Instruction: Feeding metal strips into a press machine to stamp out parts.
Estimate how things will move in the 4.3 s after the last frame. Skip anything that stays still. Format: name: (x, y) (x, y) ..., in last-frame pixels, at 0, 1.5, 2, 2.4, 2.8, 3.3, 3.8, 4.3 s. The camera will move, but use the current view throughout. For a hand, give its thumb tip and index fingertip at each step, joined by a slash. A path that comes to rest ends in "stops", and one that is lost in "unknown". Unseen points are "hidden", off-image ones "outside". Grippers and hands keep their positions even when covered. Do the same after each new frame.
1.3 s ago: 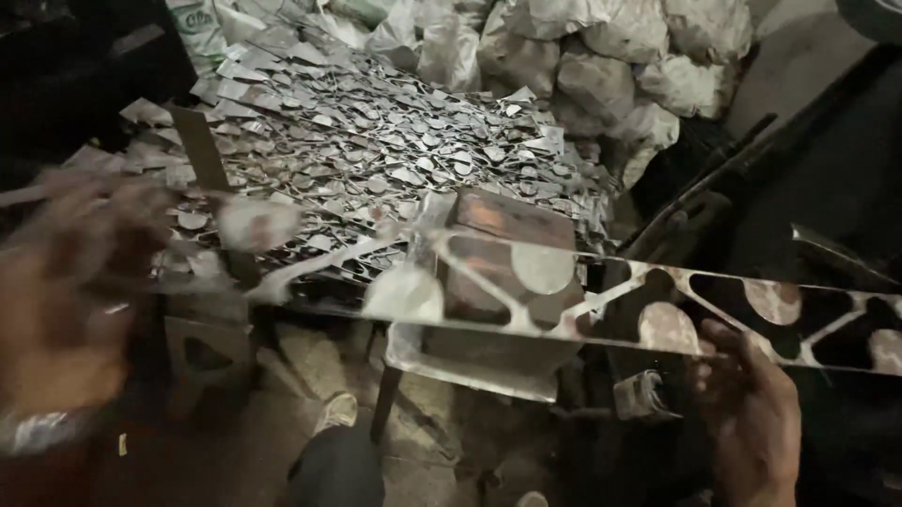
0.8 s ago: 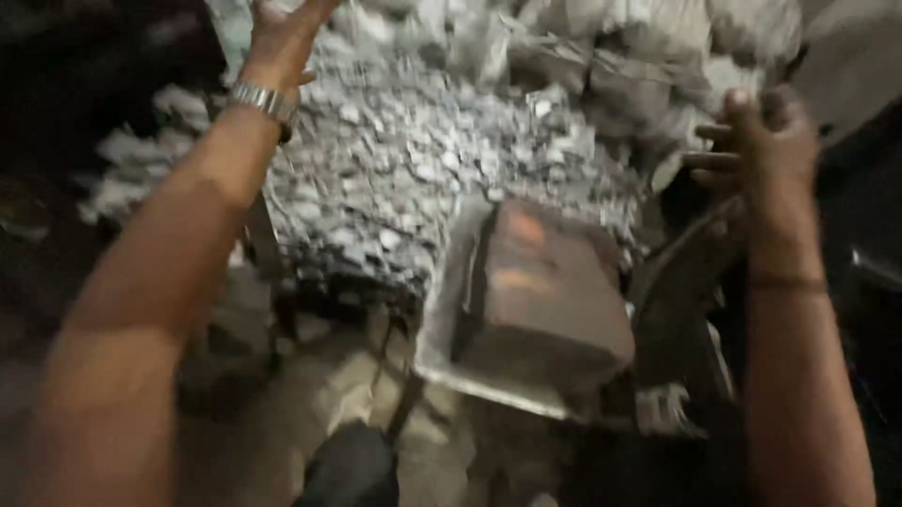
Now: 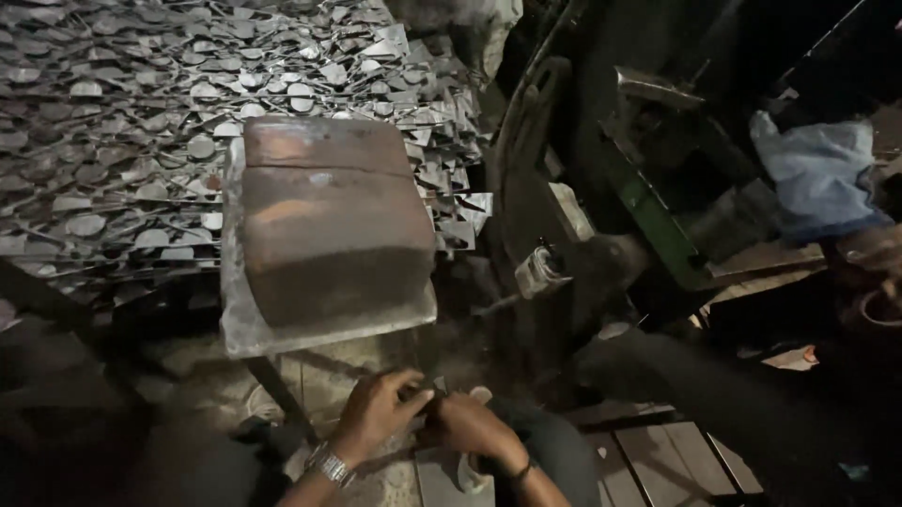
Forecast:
left hand: (429, 394)/(421, 374) (411, 384)/(402, 369) (415, 384)/(406, 366) (415, 387)/(407, 369) (423, 390)/(414, 379) (424, 388)/(417, 372) stops
right hand: (425, 437)/(426, 430) (430, 437)/(425, 414) (457, 409)/(455, 386) (616, 243)/(638, 205) (657, 219)/(665, 223) (615, 216)/(620, 224) (578, 226)/(584, 234) (656, 187)/(691, 143)

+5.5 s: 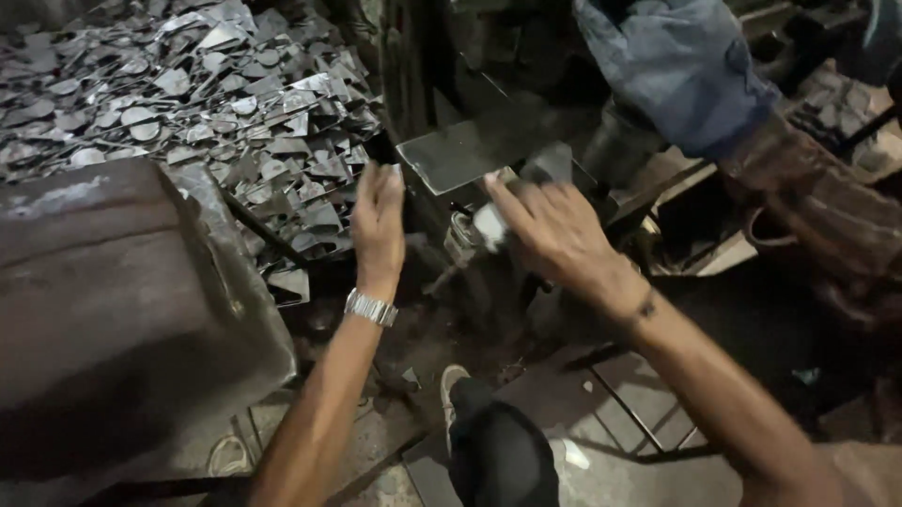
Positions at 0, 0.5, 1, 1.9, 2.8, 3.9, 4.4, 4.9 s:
stack of stamped metal blanks: (519, 197) (620, 427) (652, 489) outside outside outside outside outside
left hand: (393, 187)/(370, 167) (532, 141)/(479, 104) (572, 220)/(531, 185) outside outside outside outside outside
right hand: (528, 224)/(497, 178) (617, 454)/(625, 407) outside/(683, 504) outside outside outside outside outside

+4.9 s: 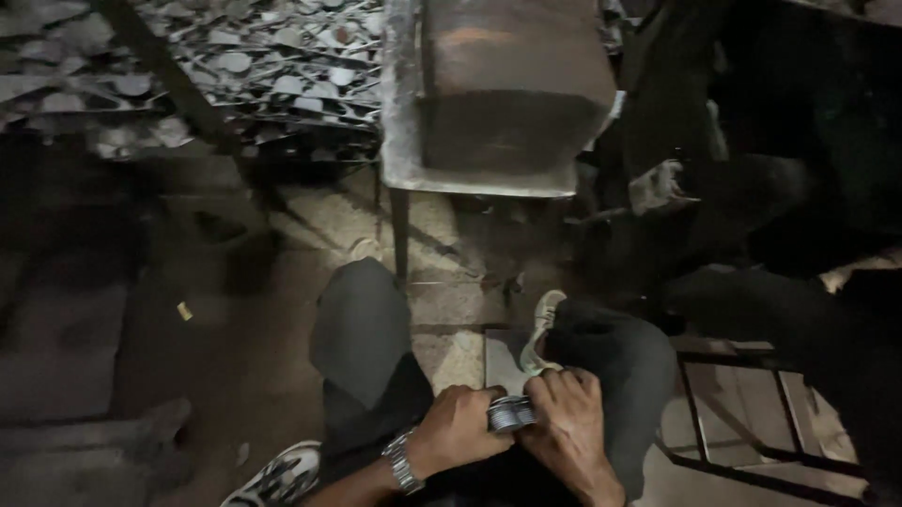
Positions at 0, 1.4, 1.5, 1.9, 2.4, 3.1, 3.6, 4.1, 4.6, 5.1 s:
stack of stamped metal blanks: (510, 413) (457, 404) (428, 419) (316, 397) (212, 415) (163, 429) (184, 410) hidden hidden hidden
left hand: (508, 434)/(499, 412) (457, 430)/(443, 398) (427, 448)/(417, 421) (348, 412)/(333, 387) (224, 429)/(219, 438) (170, 430)/(149, 441) (186, 417)/(161, 438) (266, 340)/(209, 338) (499, 285)/(491, 264) (525, 278)/(516, 262)
right hand: (522, 418)/(532, 392) (476, 390)/(473, 376) (454, 389)/(454, 393) (326, 380)/(283, 356) unknown

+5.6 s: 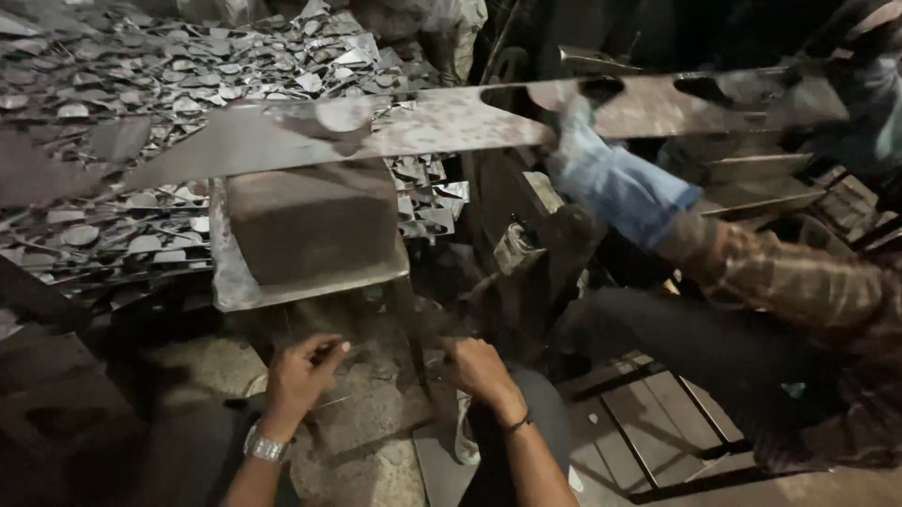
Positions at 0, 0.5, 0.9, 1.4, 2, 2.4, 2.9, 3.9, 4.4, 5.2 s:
left hand: (345, 349)/(341, 340) (348, 350)/(345, 342) (363, 358)/(358, 346) (368, 359)/(362, 350) (362, 359)/(356, 352) stops
right hand: (437, 370)/(441, 351) (436, 386)/(444, 371) (438, 387)/(443, 380) (430, 397)/(441, 391) (428, 401)/(437, 392) (427, 403)/(432, 390) (428, 395)/(433, 390) (428, 400)/(434, 387) (426, 398)/(427, 383) (433, 397)/(441, 392)

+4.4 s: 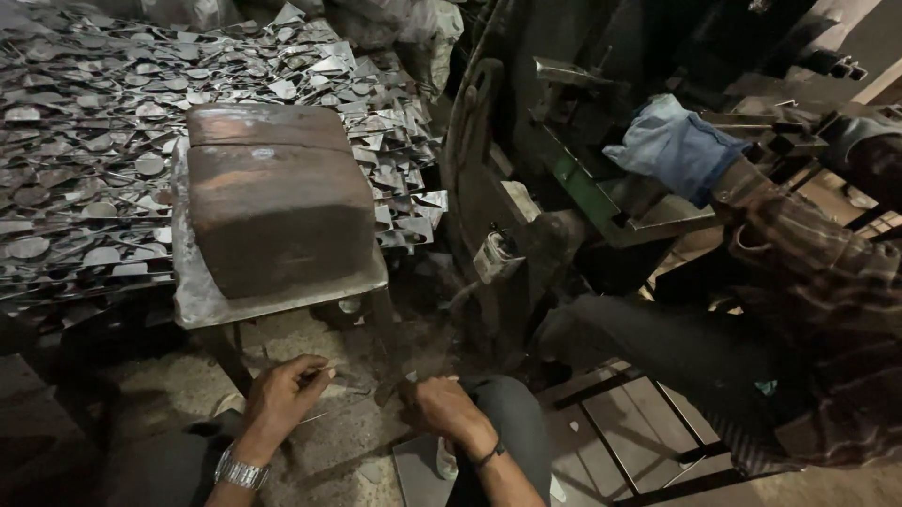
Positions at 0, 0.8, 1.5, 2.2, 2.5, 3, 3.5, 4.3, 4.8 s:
left hand: (332, 374)/(324, 362) (333, 376)/(328, 365) (332, 378)/(326, 366) (331, 378)/(324, 365) (328, 376)/(322, 364) (326, 377)/(319, 365) (331, 379)/(326, 368) (334, 380)/(328, 371) (344, 388)/(339, 376)
right hand: (404, 413)/(405, 398) (412, 412)/(420, 406) (406, 416)/(410, 403) (404, 411)/(421, 406) (406, 406)/(417, 404) (405, 410)/(405, 401) (402, 414)/(402, 401) (406, 415)/(412, 404) (404, 415)/(403, 401)

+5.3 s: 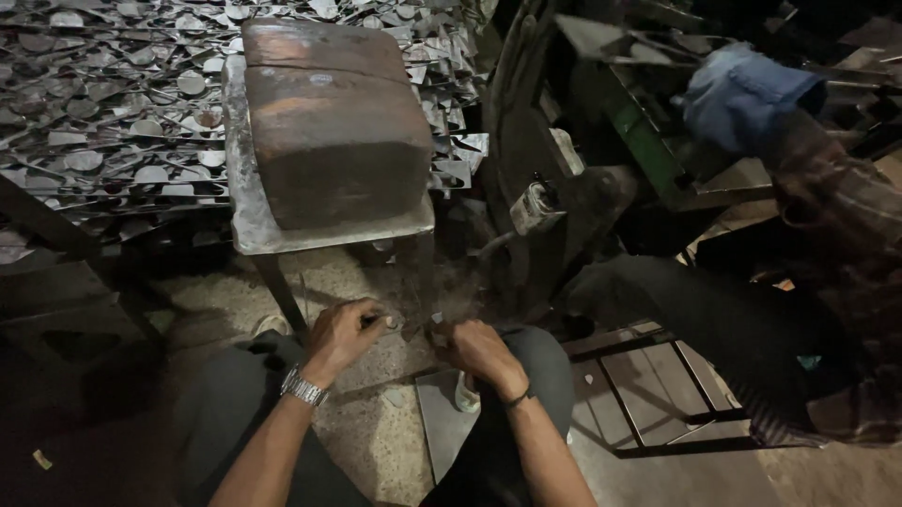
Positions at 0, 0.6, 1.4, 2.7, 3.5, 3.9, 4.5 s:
left hand: (388, 323)/(379, 310) (391, 321)/(387, 312) (390, 321)/(386, 312) (387, 318)/(381, 303) (386, 317)/(381, 304) (382, 315)/(377, 300) (352, 304)/(347, 289)
right hand: (442, 348)/(439, 336) (442, 343)/(443, 334) (442, 346)/(443, 335) (447, 341)/(445, 330) (446, 344)/(440, 329) (447, 345)/(442, 331) (465, 306)/(472, 279)

